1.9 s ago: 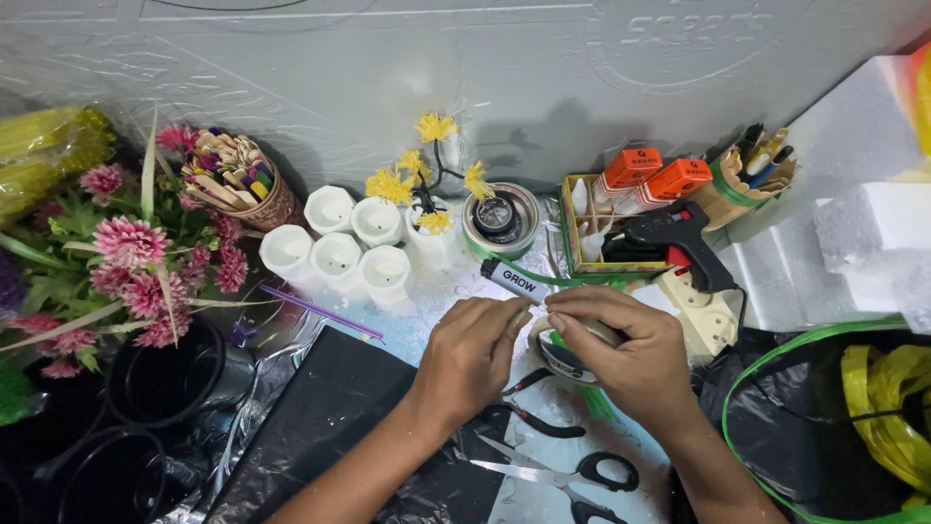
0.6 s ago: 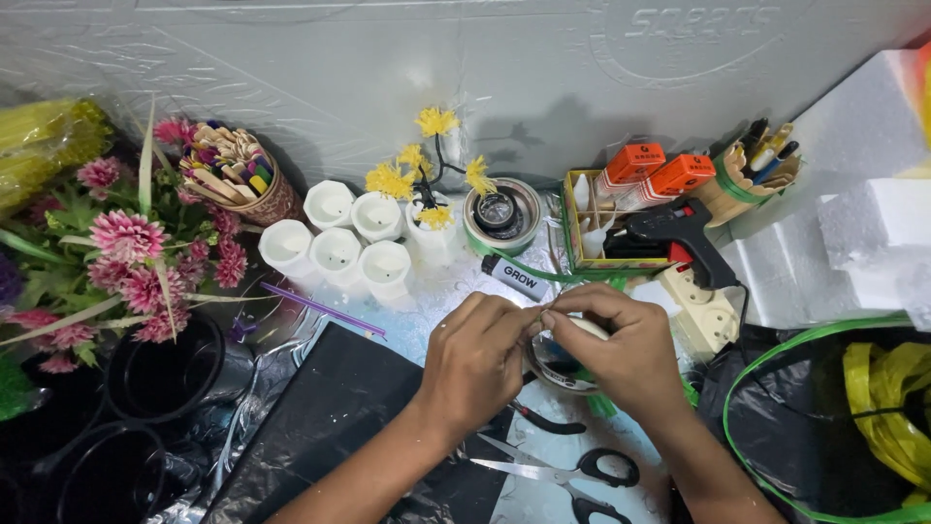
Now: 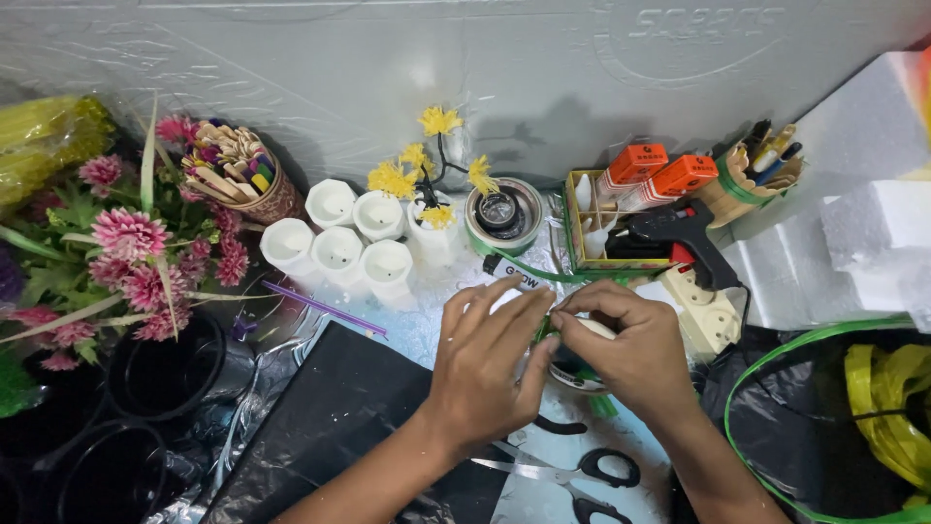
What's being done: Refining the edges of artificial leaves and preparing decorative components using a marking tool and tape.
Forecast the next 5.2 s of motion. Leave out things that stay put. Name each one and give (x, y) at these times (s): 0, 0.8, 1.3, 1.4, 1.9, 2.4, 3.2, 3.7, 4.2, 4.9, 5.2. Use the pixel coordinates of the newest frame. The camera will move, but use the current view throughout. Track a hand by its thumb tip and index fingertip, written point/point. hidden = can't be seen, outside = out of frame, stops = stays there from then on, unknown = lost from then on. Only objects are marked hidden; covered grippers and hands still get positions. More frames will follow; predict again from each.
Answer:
roll of cream masking tape: (579, 354) (577, 347) (577, 346) (576, 346) (573, 347) (570, 349) (553, 350) (578, 330) (578, 328) (578, 327) (585, 325)
small green plastic leaf tuft on wire: (545, 329) (539, 329) (536, 336) (535, 338) (532, 339) (529, 342) (532, 345) (533, 339) (538, 335) (533, 315) (548, 304)
left hand: (553, 335)/(555, 297) (508, 331)/(538, 320) (516, 327)/(524, 340) (522, 327)/(528, 338) (518, 323)/(537, 332) (523, 320)/(530, 333) (526, 328)/(528, 347) (533, 320)/(530, 345) (536, 313)/(537, 326) (539, 316)/(542, 308) (551, 329)/(553, 283)
right hand: (558, 318)/(556, 318) (552, 318)/(552, 319) (548, 323)/(546, 319) (545, 327)/(546, 324) (542, 327)/(541, 319) (551, 324)/(567, 299) (568, 312)/(540, 314) (546, 327)/(541, 308) (551, 316)/(548, 314) (551, 310)/(548, 300) (556, 307)/(554, 306)

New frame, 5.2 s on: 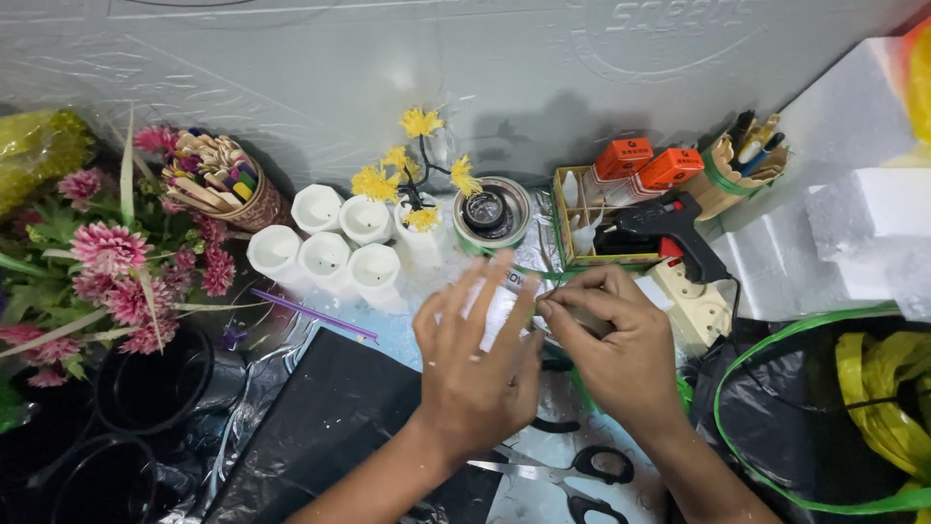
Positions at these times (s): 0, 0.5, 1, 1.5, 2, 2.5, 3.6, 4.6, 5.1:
left hand: (538, 329)/(536, 283) (522, 313)/(537, 294) (509, 308)/(522, 315) (519, 315)/(524, 313) (525, 319)/(527, 308) (521, 317)/(526, 304) (545, 324)/(554, 296) (514, 310)/(530, 301) (521, 311)/(522, 308)
right hand: (543, 306)/(541, 305) (538, 312)/(528, 303) (535, 311)/(528, 303) (540, 313)/(530, 301) (539, 311)/(533, 293) (547, 308)/(540, 287) (550, 305)/(546, 302) (545, 306)/(530, 299) (538, 313)/(539, 267)

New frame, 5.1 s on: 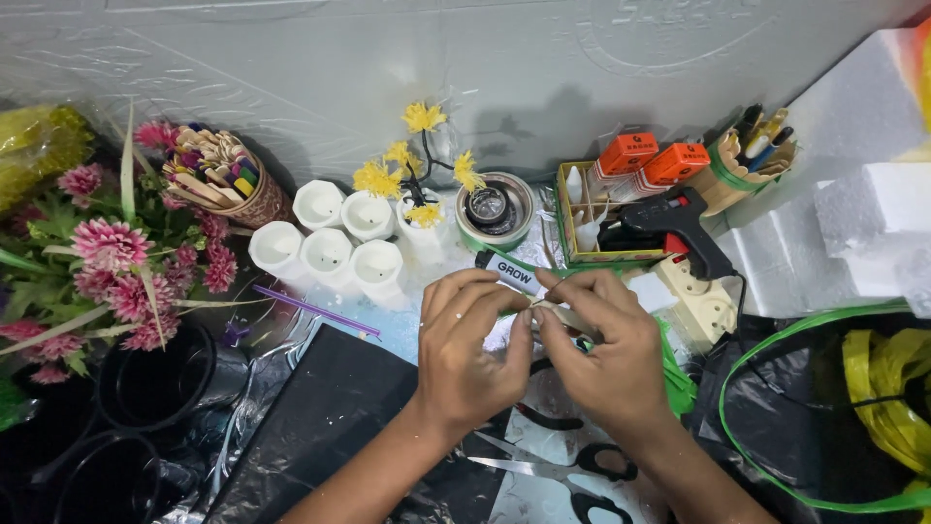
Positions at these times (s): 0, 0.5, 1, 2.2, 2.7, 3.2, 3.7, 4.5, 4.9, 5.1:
small green plastic leaf tuft on wire: hidden hidden (498, 309) (519, 317) (533, 324) (528, 304) (527, 321) (533, 310) stops
left hand: (524, 309)/(526, 305) (522, 314)/(524, 304) (510, 309)/(510, 301) (529, 323)/(536, 314) (531, 316)/(535, 311) (539, 341)/(531, 276) (531, 325)/(539, 292) (509, 322)/(530, 304) (506, 315)/(537, 319) (505, 317)/(538, 324)
right hand: (541, 311)/(542, 264) (543, 320)/(535, 299) (556, 310)/(547, 305) (552, 311)/(537, 312) (556, 312)/(543, 315) (558, 303)/(555, 307) (541, 316)/(538, 314) (544, 305)/(546, 306) stops

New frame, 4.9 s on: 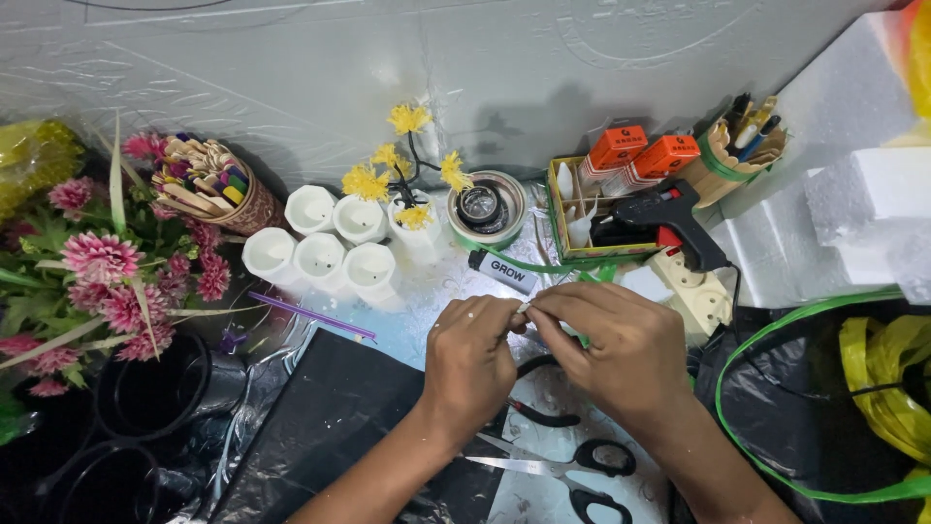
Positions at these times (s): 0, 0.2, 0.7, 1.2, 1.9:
small green plastic leaf tuft on wire: (522, 310) (523, 308) (522, 307) (519, 311) (530, 349)
left hand: (498, 314)/(529, 316) (497, 315)/(530, 321) (512, 311)/(536, 328) (519, 317)/(536, 334) (529, 329)/(548, 361)
right hand: (531, 303)/(527, 307) (532, 303)/(530, 306) (533, 298)/(532, 306) (525, 305)/(523, 311) (545, 326)/(532, 317)

